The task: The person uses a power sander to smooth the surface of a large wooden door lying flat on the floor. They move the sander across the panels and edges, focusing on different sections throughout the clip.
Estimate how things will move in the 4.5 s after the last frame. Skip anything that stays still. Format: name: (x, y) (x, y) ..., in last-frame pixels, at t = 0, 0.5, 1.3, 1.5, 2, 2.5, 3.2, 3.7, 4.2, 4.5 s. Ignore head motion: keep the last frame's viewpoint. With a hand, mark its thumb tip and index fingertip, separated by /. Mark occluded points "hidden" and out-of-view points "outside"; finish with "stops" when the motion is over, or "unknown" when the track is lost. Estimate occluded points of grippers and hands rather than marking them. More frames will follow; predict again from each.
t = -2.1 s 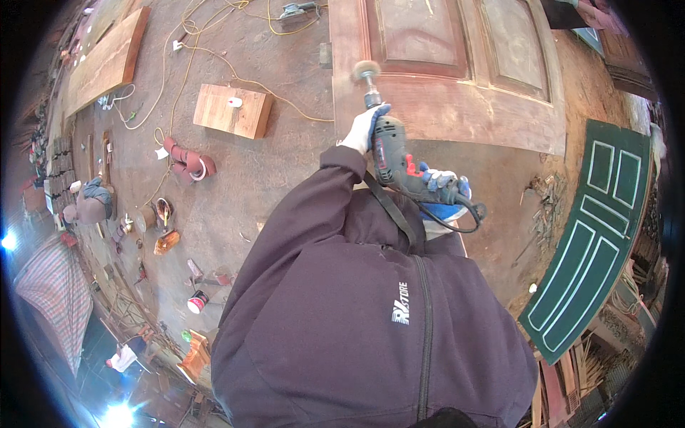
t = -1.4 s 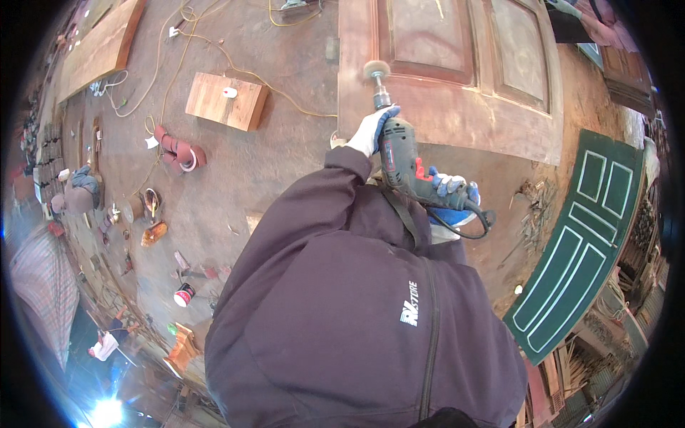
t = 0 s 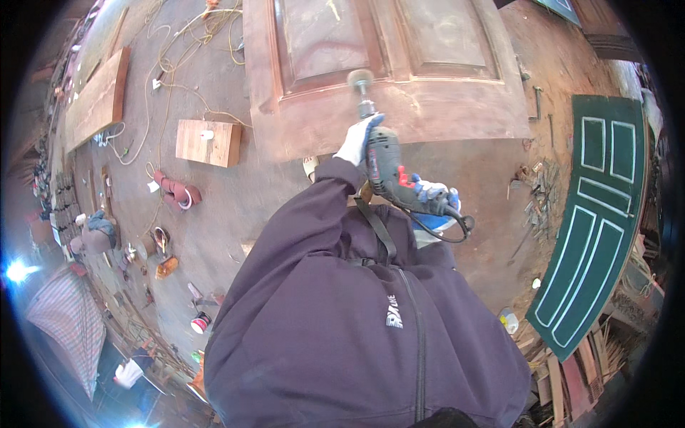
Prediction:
grey corded drill with sanding wheel: (384, 163) (397, 161) (399, 159) (399, 159) (395, 160) (400, 157) (401, 160) (397, 161) (403, 160) (393, 167)
left hand: (382, 114)/(384, 121) (398, 111)/(399, 120) (398, 111)/(399, 120) (398, 113)/(399, 122) (393, 113)/(393, 120) (403, 110)/(405, 121) (404, 113)/(404, 120) (401, 111)/(402, 121) (406, 110)/(406, 119) (391, 116)/(393, 124)
right hand: (458, 193)/(436, 198) (469, 194)/(447, 196) (469, 193)/(449, 194) (468, 192)/(448, 194) (468, 191)/(448, 194) (470, 191)/(450, 192) (470, 197)/(449, 198) stops

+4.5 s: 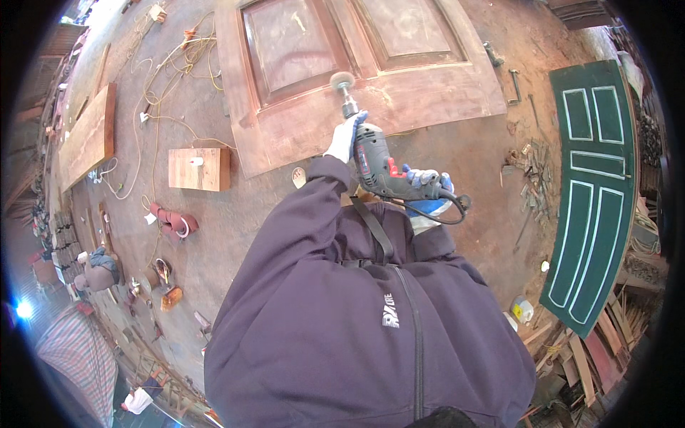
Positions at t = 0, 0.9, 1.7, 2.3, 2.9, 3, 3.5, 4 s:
grey corded drill with sanding wheel: (372, 160) (306, 173) (264, 186) (230, 209) (142, 143) (141, 131) (179, 71) (207, 53)
left hand: (364, 113)/(367, 121) (292, 131)/(295, 138) (265, 148)/(270, 153) (239, 166)/(244, 171) (150, 120)/(153, 124) (151, 108)/(153, 112) (200, 45)/(203, 49) (253, 46)/(254, 54)
right hand: (449, 176)/(427, 181) (379, 165)/(359, 181) (324, 203)/(300, 215) (276, 242)/(249, 248) (163, 151)/(147, 158) (163, 143)/(146, 139) (199, 99)/(176, 102) (175, 95)/(176, 79)

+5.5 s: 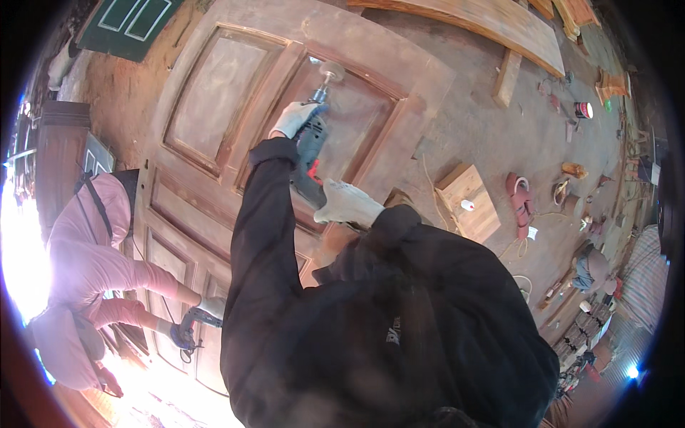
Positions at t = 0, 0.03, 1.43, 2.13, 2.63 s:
grey corded drill with sanding wheel: (308, 150) (310, 153) (342, 159) (354, 164) (377, 205)
left hand: (329, 110)/(322, 115) (330, 111)/(323, 116) (356, 118)/(357, 124) (363, 119)/(365, 126) (356, 152)/(363, 154)
right hand: (324, 216)/(335, 195) (326, 217)/(337, 196) (359, 225)/(367, 204) (381, 226)/(387, 205) (433, 255)/(431, 215)

